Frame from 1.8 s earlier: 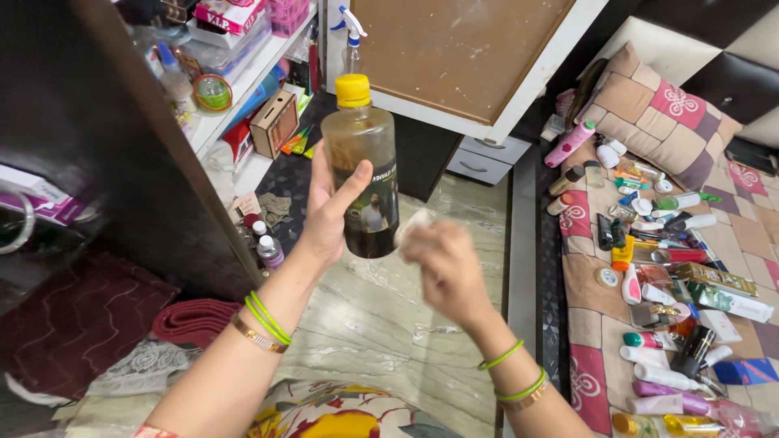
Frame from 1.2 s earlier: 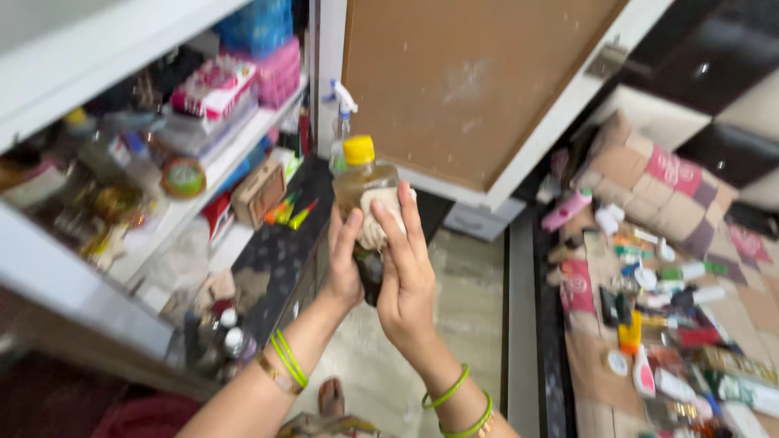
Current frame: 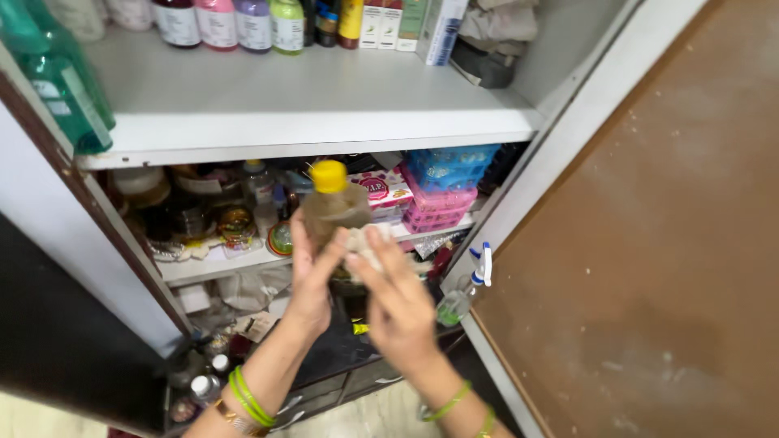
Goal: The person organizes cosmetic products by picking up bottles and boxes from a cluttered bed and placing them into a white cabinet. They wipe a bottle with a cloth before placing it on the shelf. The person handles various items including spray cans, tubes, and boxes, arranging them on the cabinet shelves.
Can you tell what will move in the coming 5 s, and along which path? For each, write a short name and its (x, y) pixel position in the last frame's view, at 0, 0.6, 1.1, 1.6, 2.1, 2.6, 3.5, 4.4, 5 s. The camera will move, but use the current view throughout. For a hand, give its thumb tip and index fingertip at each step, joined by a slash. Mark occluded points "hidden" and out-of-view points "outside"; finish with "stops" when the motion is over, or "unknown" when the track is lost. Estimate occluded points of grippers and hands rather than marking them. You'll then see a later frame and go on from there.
oil bottle with yellow cap: (337, 231) (295, 180) (247, 153) (255, 163) (276, 163) (265, 183) (207, 139) (186, 28) (162, 18)
beige wiping cloth: (364, 247) (379, 232) (311, 252) (318, 267) (334, 241) (315, 247) (340, 149) (222, 23) outside
white lotion bottle with black cap: (80, 17) (80, 17) (80, 17) (80, 17) (80, 17) (80, 17) (80, 17) outside hidden
left hand: (343, 235)/(320, 197) (276, 170)/(265, 138) (289, 164)/(241, 133) (294, 169)/(248, 148) (312, 177)/(244, 157) (297, 191)/(240, 170) (257, 146)/(179, 119) (236, 64)/(114, 3) (199, 68)/(122, 17)
right hand: (388, 289)/(359, 263) (385, 244)/(376, 220) (298, 235)/(290, 226) (302, 239)/(292, 232) (340, 181)/(304, 191) (313, 177)/(279, 184) (334, 128)/(337, 152) outside outside

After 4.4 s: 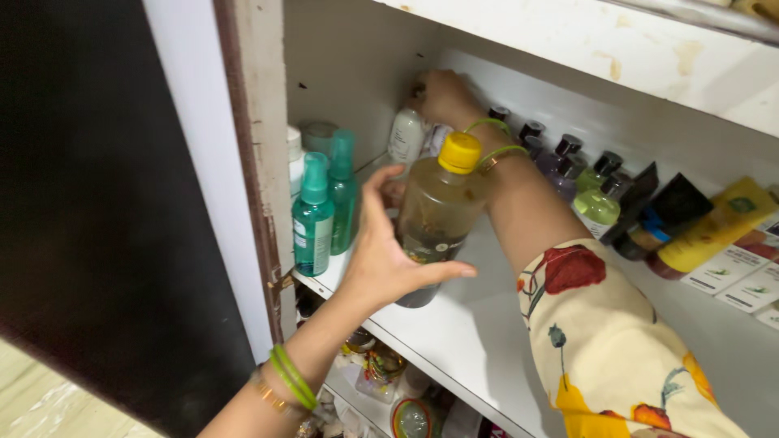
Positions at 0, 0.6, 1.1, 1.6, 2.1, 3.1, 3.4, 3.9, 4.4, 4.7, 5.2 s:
oil bottle with yellow cap: (436, 219) (431, 191) (420, 157) (415, 111) (412, 109) (377, 131) stops
beige wiping cloth: (491, 212) (487, 122) (476, 164) (444, 139) (428, 180) (342, 408) outside outside (41, 291) (114, 266) (93, 288)
white lotion bottle with black cap: (407, 131) hidden hidden hidden (441, 151) stops
left hand: (465, 272)/(393, 171) (434, 243)/(399, 177) (407, 206)/(354, 156) (415, 218)/(370, 161) (413, 219)/(375, 163) (310, 413)/(300, 390) outside outside (53, 234)/(56, 229) (183, 185)/(174, 167) (254, 192)/(291, 178)
right hand: (409, 107)/(418, 91) (454, 109)/(446, 72) (434, 152)/(435, 88) (410, 98)/(438, 55) (412, 108)/(430, 34) (301, 419)/(324, 390) outside outside (33, 289)/(91, 236) (119, 254)/(125, 247) (114, 276)/(122, 271)

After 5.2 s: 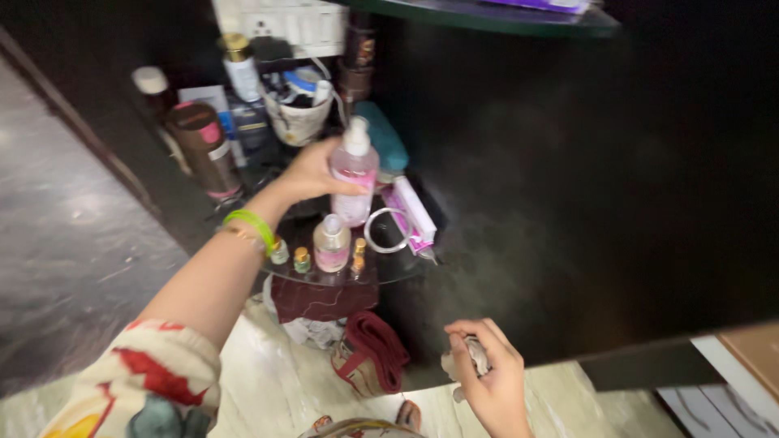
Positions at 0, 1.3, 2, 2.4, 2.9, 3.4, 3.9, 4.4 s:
beige wiping cloth: (469, 359) outside outside outside outside outside outside outside
pink toner spray bottle: (353, 176) outside outside outside outside outside (757, 160) (742, 167)
left hand: (361, 191)/(359, 148) outside outside outside outside outside outside/(757, 114) outside/(739, 152)
right hand: (456, 340)/(452, 332) outside outside outside outside outside outside outside

